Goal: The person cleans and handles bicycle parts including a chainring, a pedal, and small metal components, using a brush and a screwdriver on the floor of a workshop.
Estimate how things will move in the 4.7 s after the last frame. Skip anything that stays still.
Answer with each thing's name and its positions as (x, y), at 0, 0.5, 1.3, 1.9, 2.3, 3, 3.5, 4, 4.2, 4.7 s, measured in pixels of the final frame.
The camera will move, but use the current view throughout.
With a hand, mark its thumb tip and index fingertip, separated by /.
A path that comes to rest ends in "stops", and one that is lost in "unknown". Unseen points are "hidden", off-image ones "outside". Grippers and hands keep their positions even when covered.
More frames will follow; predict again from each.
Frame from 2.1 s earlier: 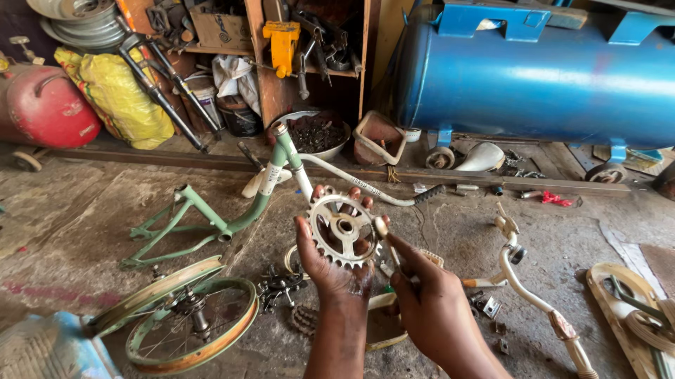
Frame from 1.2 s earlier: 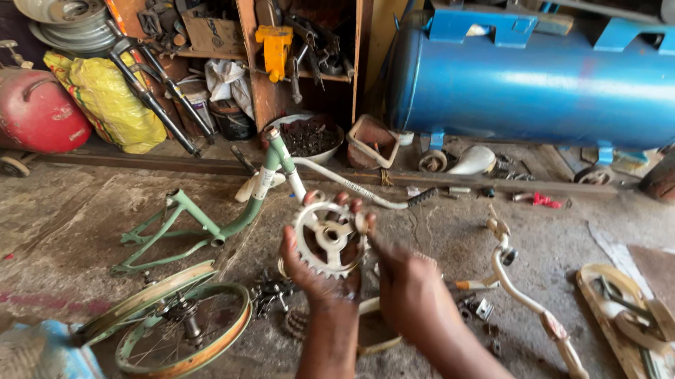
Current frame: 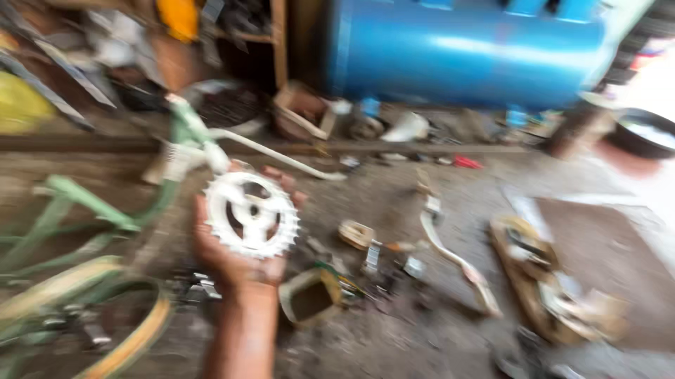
toothed metal chainring with crank: (251, 214) (256, 212) (286, 217) (276, 212) (280, 230) (214, 285) (240, 274) stops
dirty toothbrush: hidden hidden (289, 180) (283, 199) (339, 213) (311, 203) (359, 178) (423, 176) (428, 174) (427, 159)
white pedal with crank arm: (358, 237) (358, 237) (358, 237) (358, 237) (358, 237) (358, 237) (358, 237) (373, 227) (371, 228) (382, 213)
left hand: (195, 197)/(239, 166) (200, 195)/(241, 161) (253, 203)/(289, 170) (223, 192)/(279, 169) (269, 211)/(239, 185) (212, 252)/(203, 254) (260, 228)/(252, 224) (381, 256)/(372, 249) (379, 266)/(373, 261) (367, 230)/(360, 229)
right hand: (335, 262)/(309, 218) (329, 266)/(308, 240) (308, 221)/(288, 193) (321, 227)/(298, 205) (364, 232)/(348, 211) (333, 217)/(321, 200) (377, 193)/(371, 180) (443, 189)/(436, 179) (449, 187)/(441, 177) (435, 181)/(431, 171)

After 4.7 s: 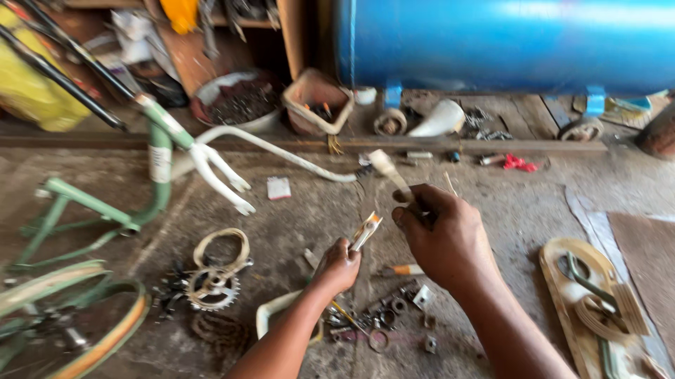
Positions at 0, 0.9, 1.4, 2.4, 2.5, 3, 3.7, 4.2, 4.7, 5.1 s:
dirty toothbrush: (395, 179) (413, 145) (477, 140) (426, 139) (412, 126) (243, 190) (236, 212) (213, 212) (195, 256) (175, 292)
white pedal with crank arm: (366, 232) (345, 154) (408, 143) (365, 161) (336, 168) (239, 186) (212, 179) (201, 192) (170, 190) (173, 186)
left hand: (356, 247)/(349, 245) (237, 175)/(268, 187) (294, 97)/(292, 62) (311, 186)/(317, 203) (285, 187)/(295, 194) (208, 216)/(244, 220) (167, 220)/(198, 197) (147, 204)/(225, 214) (84, 214)/(201, 195) (86, 217)/(203, 193)
right hand: (403, 212)/(403, 196) (381, 151)/(372, 171) (446, 140)/(424, 158) (416, 153)/(404, 168) (403, 156)/(402, 149) (283, 238)/(262, 182) (244, 244)/(230, 191) (240, 256)/(218, 209) (232, 288)/(201, 257) (215, 307)/(188, 276)

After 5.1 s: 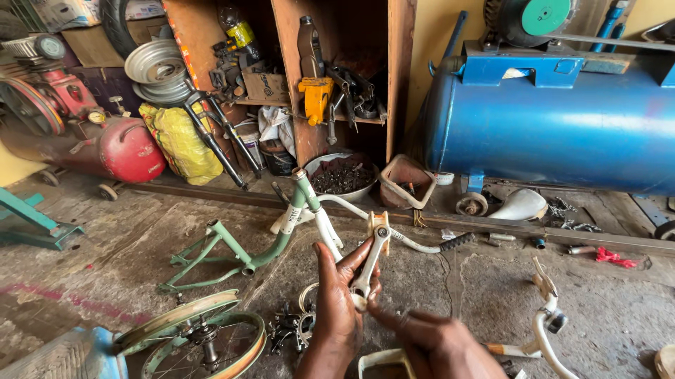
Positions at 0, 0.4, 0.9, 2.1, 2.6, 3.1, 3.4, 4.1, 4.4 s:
dirty toothbrush: (369, 306) (366, 288) (379, 250) (432, 290) outside (423, 266) (384, 260) (360, 289) (351, 288)
white pedal with crank arm: (379, 236) (373, 231) (375, 229) (365, 229) (387, 238) (371, 225) (395, 230) (348, 203) (336, 200)
left hand: (317, 249)/(375, 244) (319, 249)/(364, 246) (377, 273)/(376, 257) (355, 267)/(366, 260) (366, 278)/(372, 267) (345, 254)/(354, 252) (360, 261)/(377, 255) (330, 231)/(349, 229) (320, 229)/(336, 227)
right hand: (397, 321)/(376, 297) (400, 311)/(377, 291) (415, 280)/(398, 254) (434, 291)/(430, 282) (400, 373)/(400, 372) (436, 284)/(436, 276) (403, 278)/(397, 265) (383, 299)/(375, 285) (381, 300)/(371, 289)

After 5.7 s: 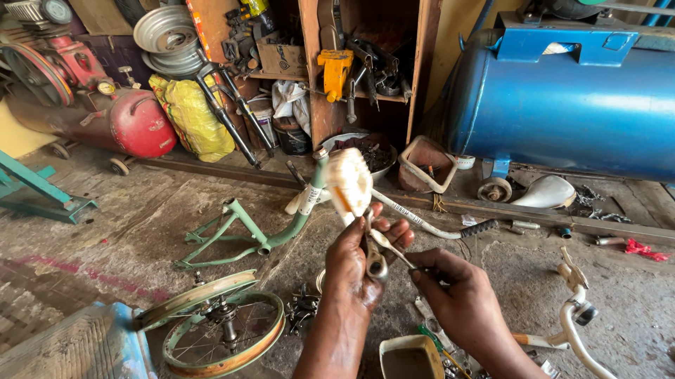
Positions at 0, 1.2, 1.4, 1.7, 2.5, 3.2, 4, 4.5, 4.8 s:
dirty toothbrush: (395, 251) (422, 223) (417, 231) (409, 249) (459, 230) (528, 227) (521, 234) (429, 307) (412, 373)
white pedal with crank arm: (350, 187) (370, 219) (368, 219) (340, 210) (333, 285) stops
white metal ring bracket: (430, 321) (430, 321) (430, 321) (430, 321) (430, 321) (445, 319) (456, 285) (432, 295) (406, 312)
left hand: (354, 218)/(378, 213) (395, 239)/(408, 237) (398, 240)/(412, 242) (364, 233)/(376, 235) (322, 287)/(311, 272) (418, 315)/(411, 299) (410, 275)/(406, 274) (387, 275)/(385, 278) (375, 287)/(366, 290)
right hand: (415, 281)/(408, 265) (445, 253)/(439, 238) (436, 259)/(430, 246) (434, 272)/(428, 257) (480, 257)/(477, 244) (556, 251)/(552, 239) (546, 255)/(540, 242) (461, 323)/(450, 312) outside/(419, 376)

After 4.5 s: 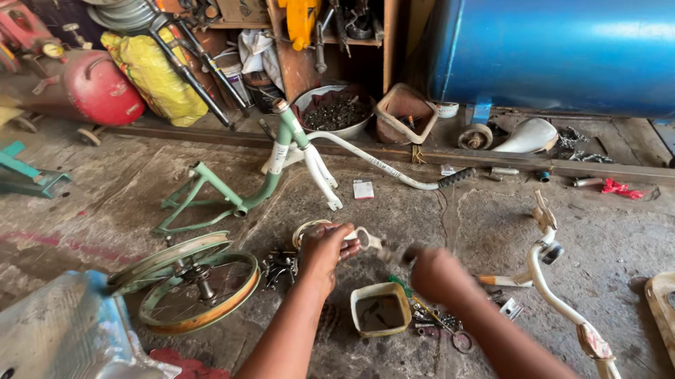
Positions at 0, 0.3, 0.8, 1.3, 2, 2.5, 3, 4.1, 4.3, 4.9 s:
dirty toothbrush: (397, 255) (383, 315) (406, 244) (347, 244) (346, 219) (349, 233) (371, 209) (385, 183) (385, 180) (371, 202)
white metal ring bracket: (362, 239) (302, 260) (224, 216) (112, 201) hidden hidden (280, 179) (264, 157) (263, 149) (213, 118)
left hand: (349, 226)/(349, 229) (334, 238)/(328, 241) (313, 231)/(320, 219) (304, 208)/(331, 199) (282, 199)/(339, 196) (295, 191)/(335, 182) (353, 221)/(352, 195) (346, 220)/(348, 185) (345, 219)/(351, 185) (334, 201)/(340, 177)
right hand: (425, 268)/(417, 258) (393, 322)/(390, 317) (429, 262)/(423, 249) (378, 272)/(363, 245) (371, 256)/(356, 239) (374, 252)/(357, 237) (395, 229)/(376, 206) (414, 204)/(399, 180) (409, 209)/(396, 187) (390, 229)/(378, 211)

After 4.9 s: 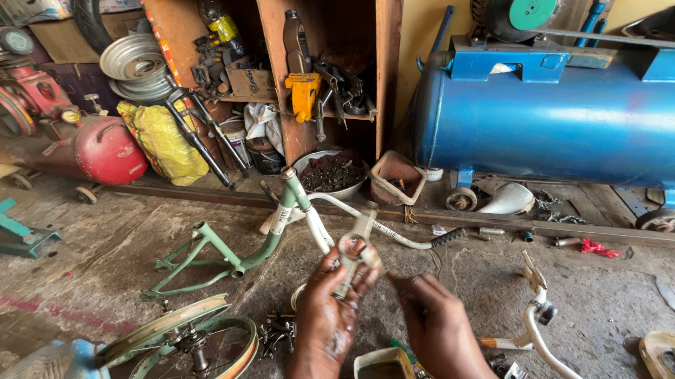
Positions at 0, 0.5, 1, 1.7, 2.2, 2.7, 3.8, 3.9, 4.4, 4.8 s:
dirty toothbrush: (384, 270) (382, 298) (399, 277) (423, 250) (425, 240) (406, 244) (394, 269) (395, 260) (389, 263) (381, 266)
white metal ring bracket: (353, 247) (326, 222) (352, 234) (383, 259) (389, 267) (398, 262) (389, 262) (386, 260) (383, 255) (376, 254)
left hand: (349, 268)/(352, 245) (316, 239)/(325, 221) (339, 248)/(348, 230) (388, 277)/(373, 240) (392, 287)/(379, 238) (385, 259)/(389, 240) (378, 260)/(384, 241) (377, 260)/(383, 238) (375, 260)/(373, 238) (362, 252)/(380, 238)
right hand: (403, 296)/(391, 278) (403, 325)/(393, 306) (412, 297)/(402, 293) (439, 276)/(435, 256) (439, 267)/(432, 239) (418, 283)/(412, 254) (405, 300)/(402, 269) (406, 290)/(402, 262) (401, 304)/(396, 276) (396, 305)/(390, 274)

